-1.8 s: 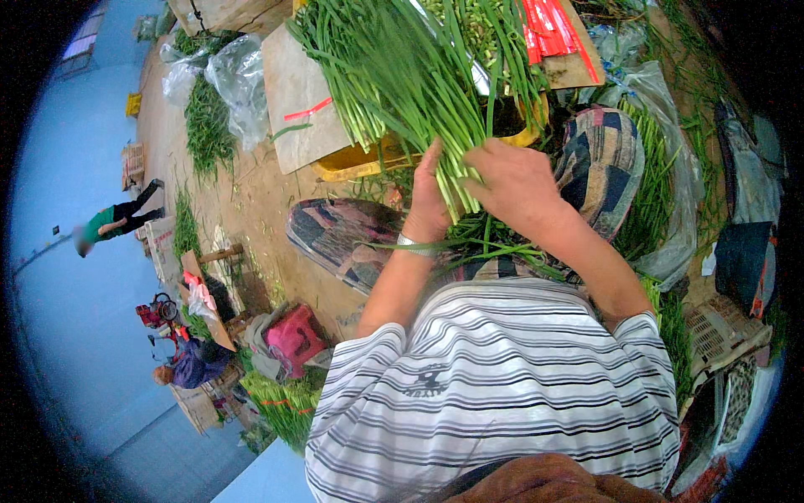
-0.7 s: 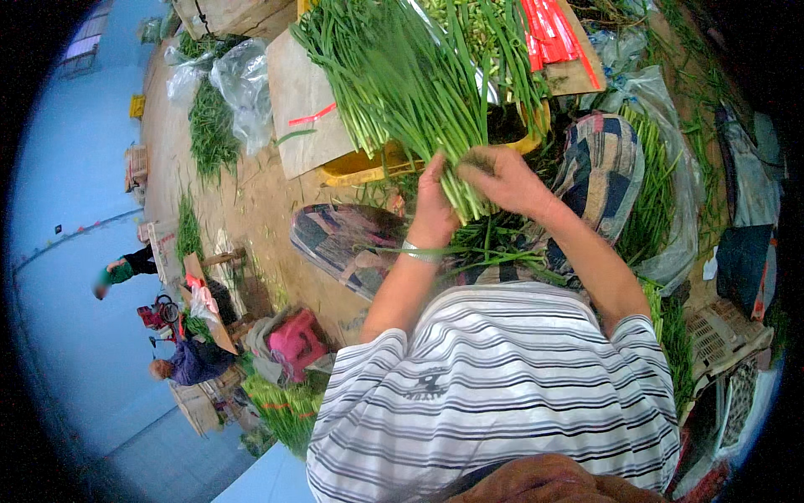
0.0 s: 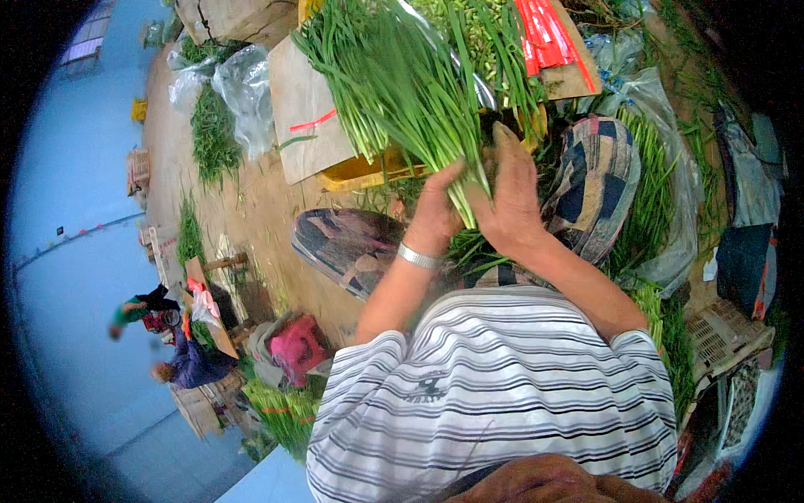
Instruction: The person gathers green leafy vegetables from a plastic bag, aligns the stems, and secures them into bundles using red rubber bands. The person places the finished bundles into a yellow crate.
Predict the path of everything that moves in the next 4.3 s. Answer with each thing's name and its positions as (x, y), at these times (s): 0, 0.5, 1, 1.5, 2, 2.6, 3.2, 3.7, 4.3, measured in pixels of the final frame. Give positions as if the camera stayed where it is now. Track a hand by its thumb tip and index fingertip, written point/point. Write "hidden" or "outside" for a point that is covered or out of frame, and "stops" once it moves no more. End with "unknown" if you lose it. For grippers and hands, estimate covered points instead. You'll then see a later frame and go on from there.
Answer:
bunch of green garlic chives: (430, 113) (457, 116) (400, 130) (383, 143) (336, 151) (443, 162) (356, 200) (308, 220) (315, 228)
left hand: (460, 160)/(476, 148) (487, 202)/(489, 177) (460, 199)/(457, 174) (433, 220)/(433, 195) (385, 218)/(390, 194) (469, 260)/(483, 233) (311, 181)/(325, 138) (264, 223)/(272, 210) (280, 225)/(285, 220)
right hand: (469, 183)/(502, 130) (457, 155)/(445, 151) (481, 146)/(466, 148) (527, 109)/(516, 116) (632, 115)/(613, 109) (435, 195)/(424, 186) (462, 268)/(456, 251) (473, 233)/(466, 192) (437, 215)/(445, 219)

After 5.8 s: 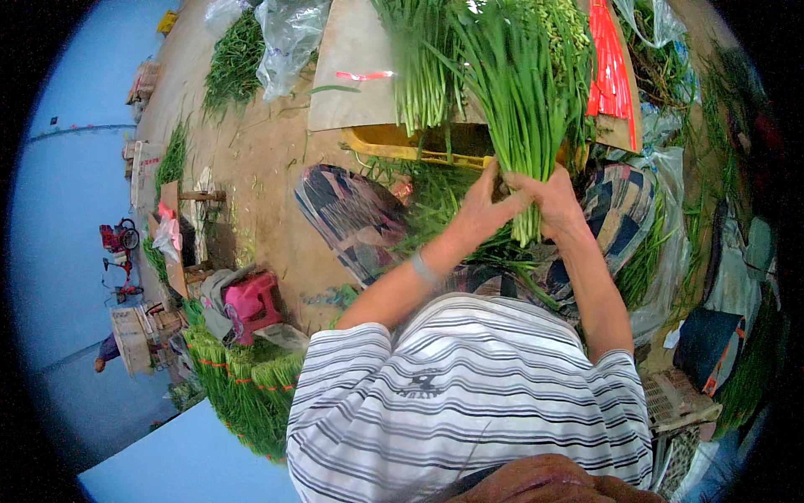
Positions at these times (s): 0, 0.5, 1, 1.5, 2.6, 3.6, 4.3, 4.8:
bunch of green garlic chives: (521, 116) (594, 91) (543, 32) (432, 49) (429, 31) (440, 25) stops
left hand: (521, 184)/(513, 154) (486, 68)/(451, 32) (431, 71)/(384, 43) (413, 56)/(391, 47) (453, 76)/(403, 36) (443, 69)/(398, 32) (433, 66)/(409, 28) (428, 65)/(400, 28)
right hand: (506, 179)/(509, 164) (569, 160)/(572, 138) (524, 78)/(536, 63) (430, 82)/(441, 69) (452, 49)/(461, 56) (635, 271)/(640, 275) (638, 239)/(647, 245) (630, 217)/(646, 228)

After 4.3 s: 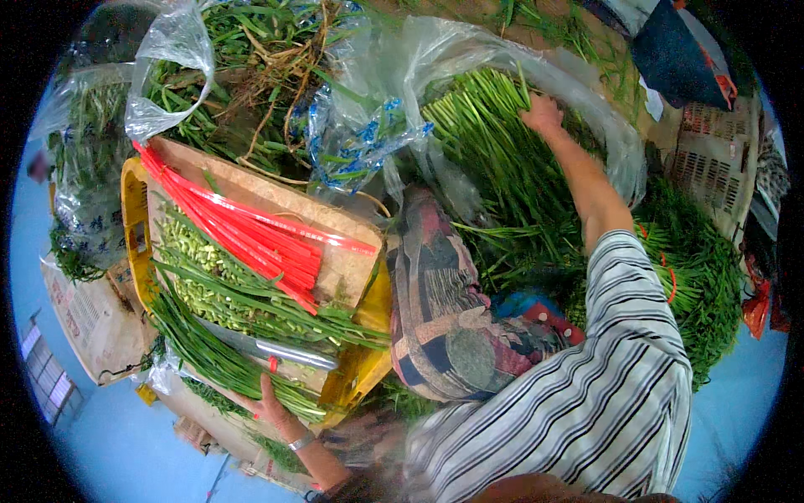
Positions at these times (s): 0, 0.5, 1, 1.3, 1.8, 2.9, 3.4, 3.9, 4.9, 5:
bunch of green garlic chives: hidden hidden (496, 145) (503, 144) (491, 151) (494, 150) (517, 175) (573, 218) (470, 483) (438, 476)
left hand: (263, 377)/(226, 380) (262, 378)/(226, 382) (260, 378)/(224, 383) (261, 377)/(227, 383) (263, 373)/(227, 379) (264, 361)/(227, 372) (263, 348)/(227, 366) (261, 344)/(222, 358) outside/(493, 474) outside/(457, 475)
right hand: (521, 111)/(532, 97) (490, 114)/(510, 89) (477, 114)/(489, 88) (499, 104)/(514, 91) (479, 133)/(494, 106) (496, 153)/(502, 129) (546, 142)/(558, 122) (569, 170)/(575, 120) (606, 470)/(570, 430) (506, 420)/(464, 381)

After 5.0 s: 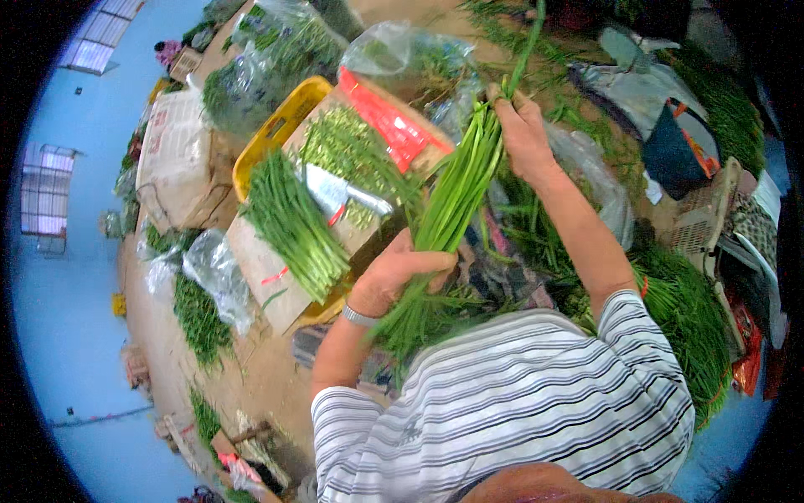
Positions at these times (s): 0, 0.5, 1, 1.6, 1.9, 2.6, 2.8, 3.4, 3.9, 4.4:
bunch of green garlic chives: (452, 207) (358, 295) (373, 301) (371, 328) (375, 325) (346, 334) (349, 332) (356, 338) (370, 319) (357, 335)
left hand: (453, 261)/(459, 238) (374, 339)/(357, 300) (391, 341)/(363, 306) (392, 353)/(369, 329) (400, 350)/(365, 326) (370, 350)/(356, 338) (370, 349)/(356, 334) (377, 360)/(359, 344) (389, 349)/(366, 329) (377, 354)/(357, 336)
right hand: (493, 92)/(486, 96) (499, 113)/(490, 122) (387, 252)/(380, 220) (389, 229)/(386, 213) (375, 282)/(372, 273) (433, 169)/(428, 166) (424, 296)/(407, 278) (399, 183)/(401, 169) (372, 277)/(365, 252) (417, 161)/(404, 162)

